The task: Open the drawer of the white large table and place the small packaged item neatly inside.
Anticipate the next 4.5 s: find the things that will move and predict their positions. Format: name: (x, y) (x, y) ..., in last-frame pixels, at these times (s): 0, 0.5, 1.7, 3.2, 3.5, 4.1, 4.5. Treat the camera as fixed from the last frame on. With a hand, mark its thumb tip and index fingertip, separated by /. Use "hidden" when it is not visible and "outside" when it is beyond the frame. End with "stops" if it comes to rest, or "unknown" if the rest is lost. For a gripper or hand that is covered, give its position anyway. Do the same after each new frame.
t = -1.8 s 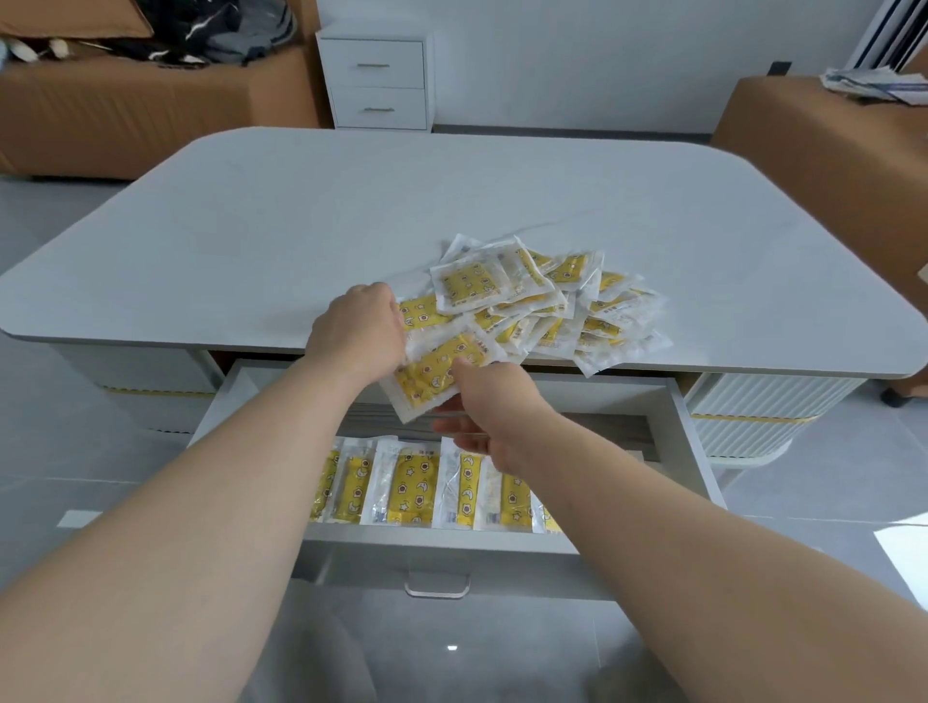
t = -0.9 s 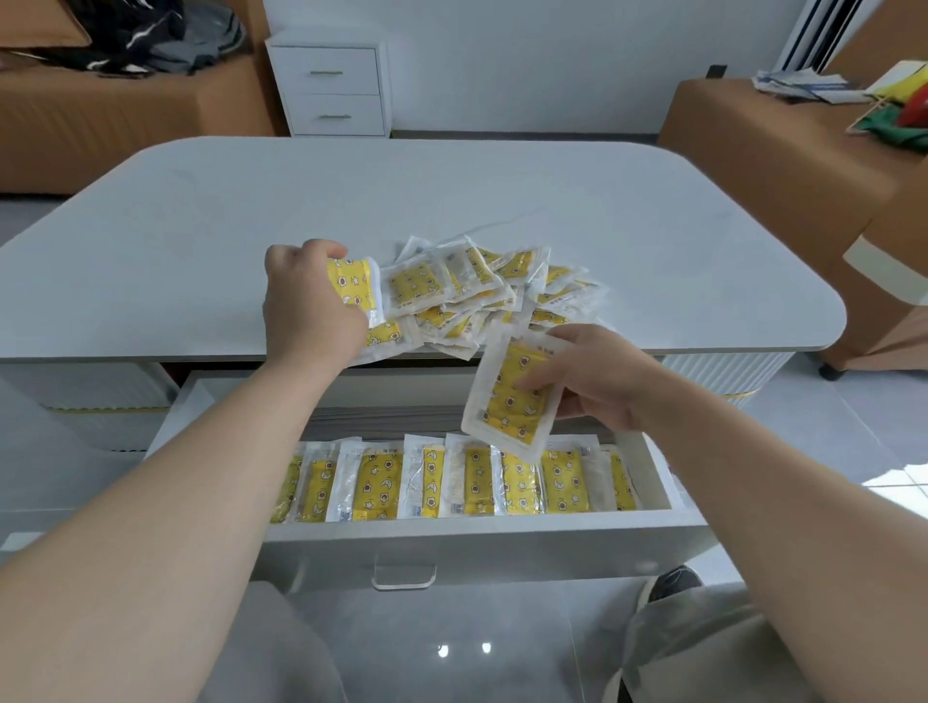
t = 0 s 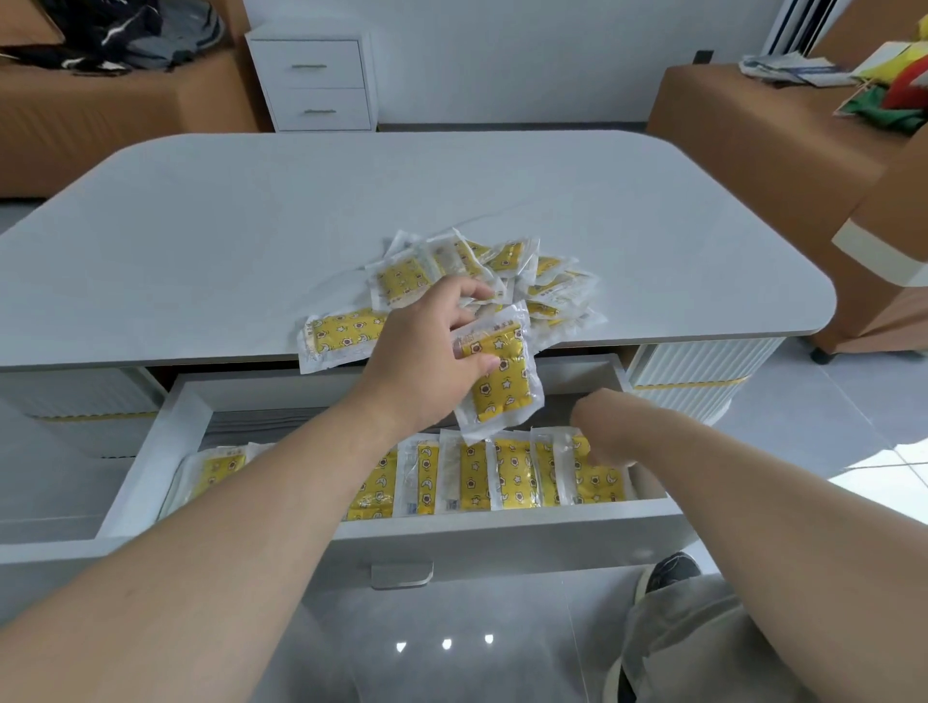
yellow packet in clear wrapper: (496, 371) (492, 378) (556, 472) stops
yellow packet in clear wrapper: (344, 332) (344, 332) (344, 332) (365, 300) (382, 278) (412, 285) (411, 320)
yellow packet in clear wrapper: hidden hidden hidden (467, 314) (492, 284) (534, 267) (510, 367)
left hand: (499, 361)/(491, 294) (486, 349)/(492, 312) (463, 355)/(465, 323) (325, 321)/(335, 333) (343, 264)/(344, 285) (372, 233)/(388, 275) (417, 305)/(393, 263)
right hand: (601, 448)/(594, 441) (585, 435)/(556, 411) (543, 467)/(580, 462) (482, 287)/(470, 296) (544, 277)/(545, 283) (536, 325)/(540, 284) (521, 378)/(514, 369)

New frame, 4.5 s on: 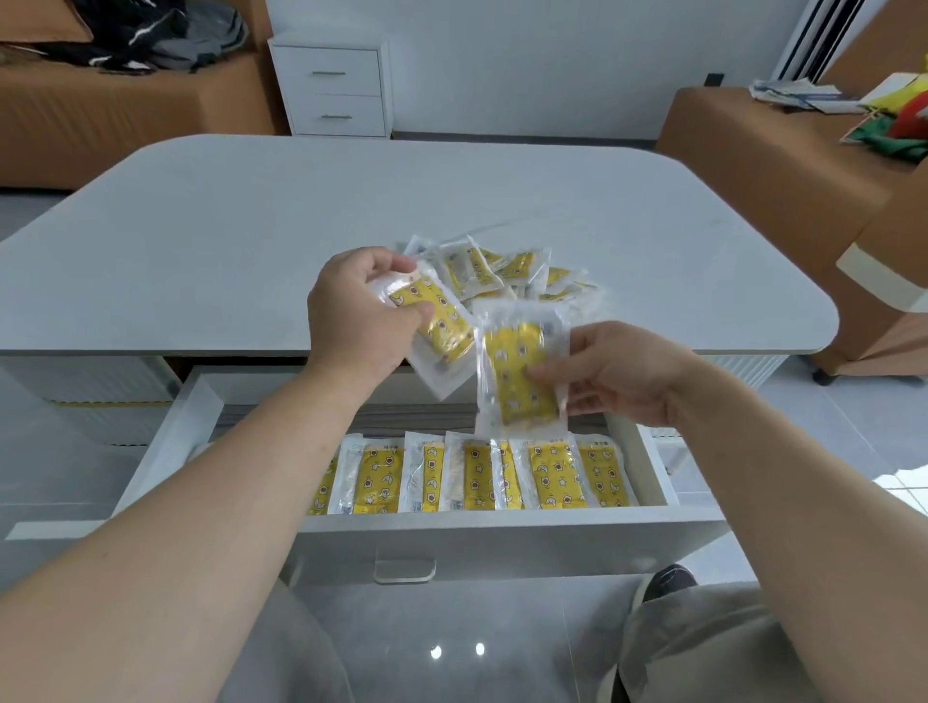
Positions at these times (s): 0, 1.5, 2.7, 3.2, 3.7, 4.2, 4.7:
yellow packet in clear wrapper: (432, 320) (478, 470) (475, 482) stops
yellow packet in clear wrapper: (521, 371) (530, 475) stops
yellow packet in clear wrapper: hidden (435, 318) hidden hidden (441, 318) (441, 313) (439, 286)
yellow packet in clear wrapper: hidden hidden hidden (530, 289) (564, 272) (528, 300) (522, 298)
left hand: (433, 308)/(412, 267) (478, 451)/(465, 426) (444, 348)/(436, 315) (442, 341)/(436, 318) (430, 342)/(432, 341) (420, 324)/(426, 333) (394, 258)/(398, 267)
right hand: (531, 382)/(524, 373) (555, 449)/(571, 463) (525, 325)/(541, 350) (562, 270)/(549, 290) (593, 275)/(598, 271) (565, 313)/(564, 300) (534, 323)/(526, 322)

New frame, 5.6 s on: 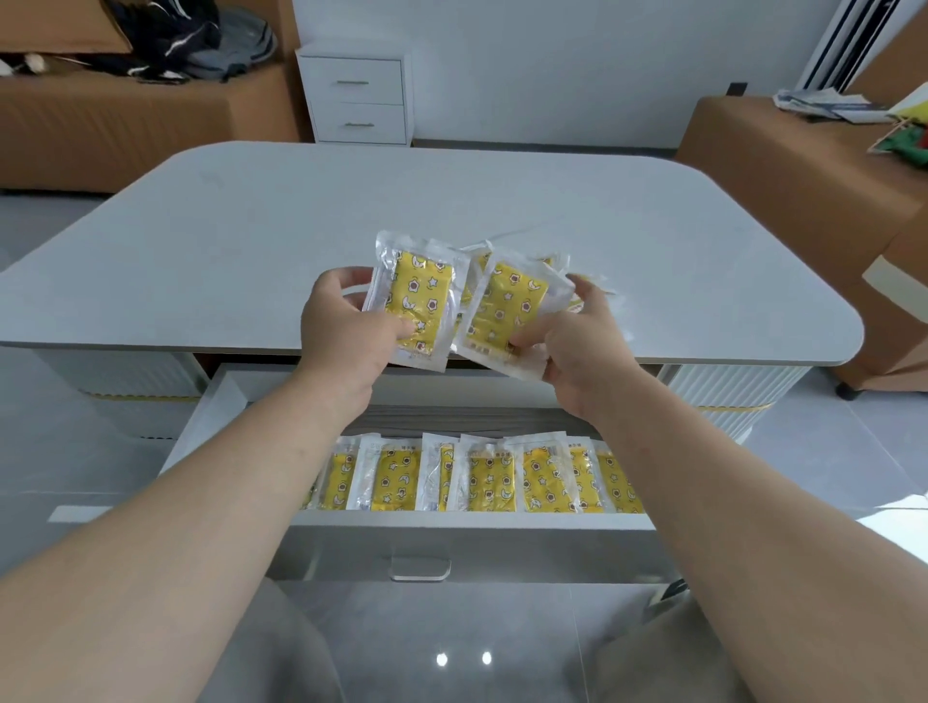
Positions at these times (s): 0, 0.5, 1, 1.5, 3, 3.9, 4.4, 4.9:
yellow packet in clear wrapper: (418, 300) (389, 377) (371, 431) (385, 453) (390, 477) stops
yellow packet in clear wrapper: (506, 310) (469, 430) (455, 464) (443, 480) stops
yellow packet in clear wrapper: (428, 288) (428, 288) (428, 288) (428, 288) (428, 288) (403, 324) (367, 340) (296, 397)
yellow packet in clear wrapper: (465, 335) (465, 335) (465, 335) (465, 335) (465, 335) (453, 376) (430, 375) (380, 449)
left hand: (411, 327)/(376, 277) (393, 351)/(377, 364) (373, 407)/(349, 370) (380, 439)/(363, 439) (422, 331)/(418, 300) (382, 334)/(362, 309) (360, 338)/(348, 343) (278, 402)/(259, 390)
right hand: (511, 345)/(550, 279) (488, 429)/(467, 372) (485, 464)/(476, 416) (453, 472)/(463, 424) (469, 356)/(451, 375) (468, 365)/(476, 370) (439, 351)/(466, 339) (380, 432)/(387, 418)

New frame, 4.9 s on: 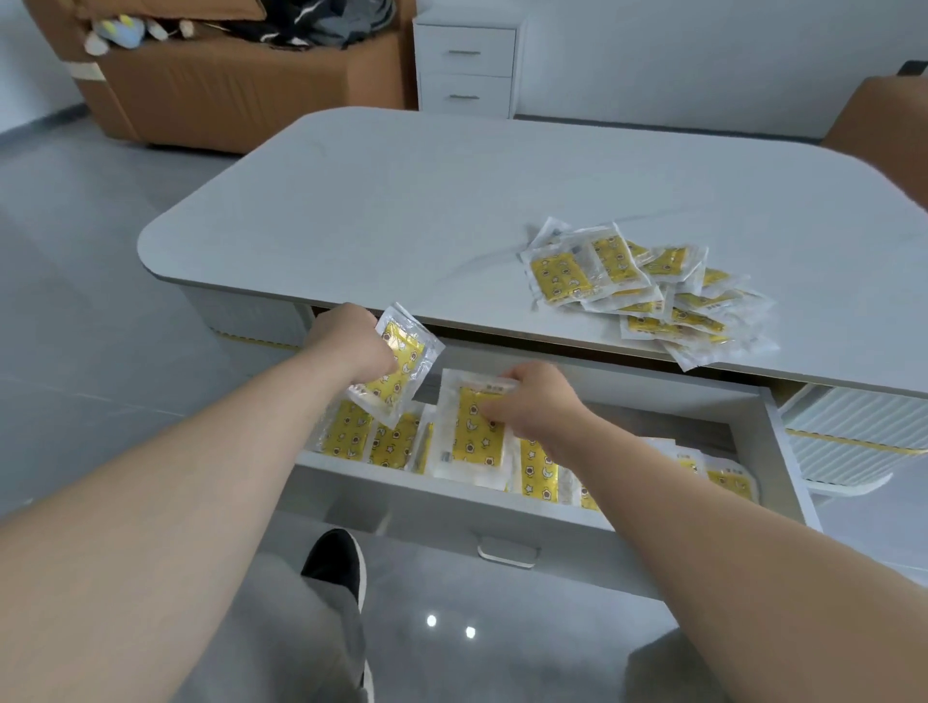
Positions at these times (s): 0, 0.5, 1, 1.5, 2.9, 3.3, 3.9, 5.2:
yellow packet in clear wrapper: (394, 362) (382, 401) (395, 435) (404, 443) hidden hidden hidden (400, 460)
yellow packet in clear wrapper: (478, 426) (457, 448) stops
yellow packet in clear wrapper: (560, 275) (560, 275) (560, 275) (560, 275) (521, 293) (527, 300) (509, 314) (348, 430)
yellow packet in clear wrapper: (615, 258) (615, 258) (615, 258) (615, 258) (607, 265) (585, 270) (574, 295) (415, 405)
left hand: (390, 365)/(375, 351) (382, 409)/(363, 402) (397, 450)/(384, 440) (403, 447)/(379, 436) (525, 306)/(478, 284) (499, 317)/(511, 288) (488, 331)/(486, 294) (313, 409)/(322, 398)
right hand: (486, 410)/(492, 397) (450, 434)/(476, 414) (463, 426)/(470, 409) (483, 416)/(489, 406) (598, 309)/(597, 302) (586, 316)/(583, 295) (580, 331)/(585, 282) (438, 412)/(424, 401)

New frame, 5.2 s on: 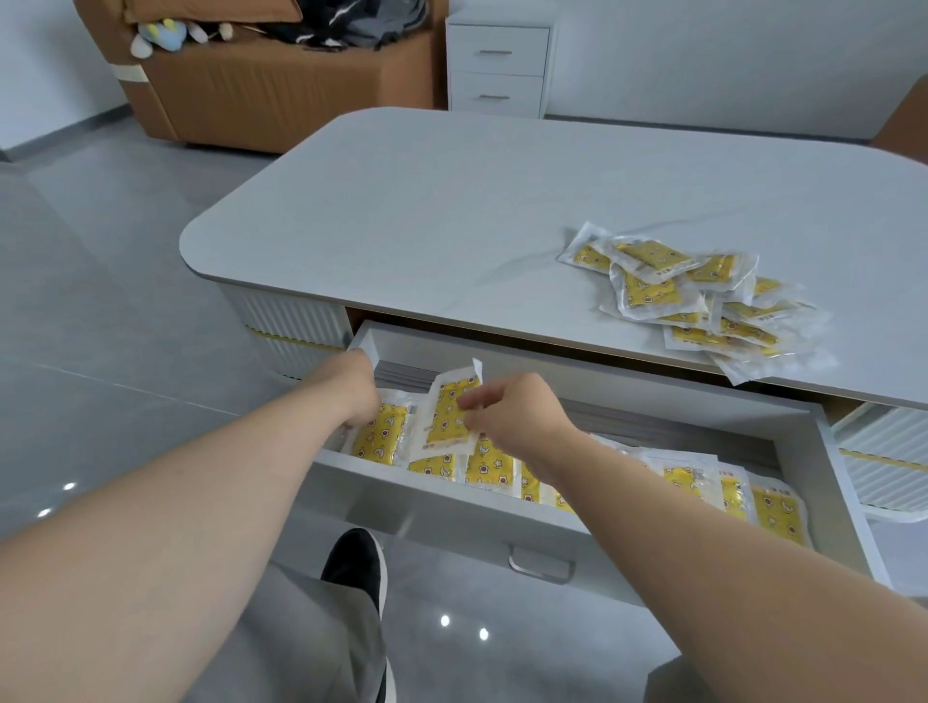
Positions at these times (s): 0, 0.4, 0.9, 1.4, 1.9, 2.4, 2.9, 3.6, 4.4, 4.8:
yellow packet in clear wrapper: (451, 410) (423, 441) (424, 441) (442, 446) stops
yellow packet in clear wrapper: (651, 290) (651, 290) (651, 290) (651, 290) (676, 291) (658, 294) (632, 299) (597, 315) (598, 306) (624, 325)
yellow packet in clear wrapper: hidden hidden hidden hidden hidden hidden (755, 290) (750, 258) (700, 301) (663, 261)
left hand: (346, 409)/(356, 399) (372, 389)/(394, 384) (384, 393)/(398, 393) (583, 334)/(583, 330) (687, 320)/(668, 277) (688, 335)/(656, 310) (676, 331)/(611, 320) (623, 329)/(557, 297) (567, 293)/(592, 274) (644, 217)/(627, 284)
right hand: (472, 418)/(458, 406) (454, 447)/(439, 457) (474, 442)/(426, 421) (617, 351)/(599, 356) (798, 311)/(811, 287) (746, 332)/(757, 316) (787, 297)/(768, 308) (878, 208)/(815, 245) (728, 299)/(757, 265) (688, 267)/(707, 234)

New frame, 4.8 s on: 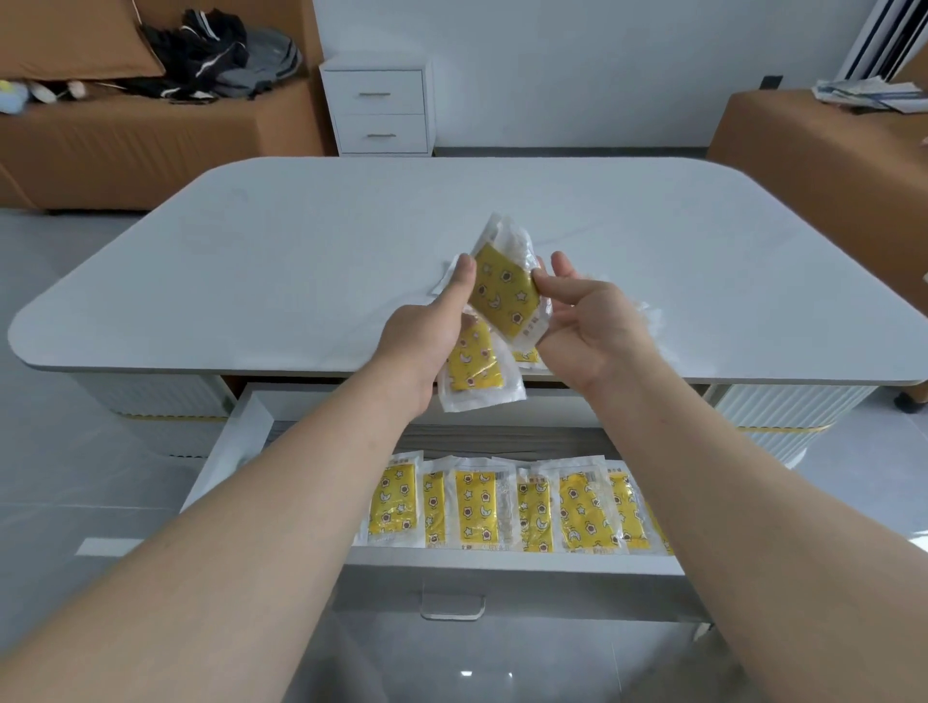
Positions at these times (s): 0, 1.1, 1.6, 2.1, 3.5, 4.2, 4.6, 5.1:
yellow packet in clear wrapper: (474, 357) (258, 435) (249, 503) (243, 482) (243, 482) (243, 482) (243, 482) hidden
yellow packet in clear wrapper: (505, 290) (350, 436) (334, 472) (295, 484) hidden hidden hidden (344, 524)
yellow packet in clear wrapper: (512, 340) (512, 340) (512, 340) (512, 340) (512, 340) (519, 368) (508, 358) (481, 349)
yellow packet in clear wrapper: hidden (612, 369) (612, 369) (612, 369) hidden (607, 366) (661, 341) (581, 353)
left hand: (473, 255)/(480, 315) (273, 402)/(260, 390) (252, 477)/(269, 455) (231, 439)/(273, 420) (470, 362)/(481, 338) (493, 370)/(520, 344) (484, 362)/(498, 358) (458, 358)/(476, 341)
right hand: (525, 293)/(538, 261) (382, 429)/(382, 412) (368, 470)/(374, 439) (342, 486)/(340, 471) (543, 380)/(557, 386) (598, 373)/(579, 389) (657, 350)/(650, 357) (600, 396)/(627, 374)

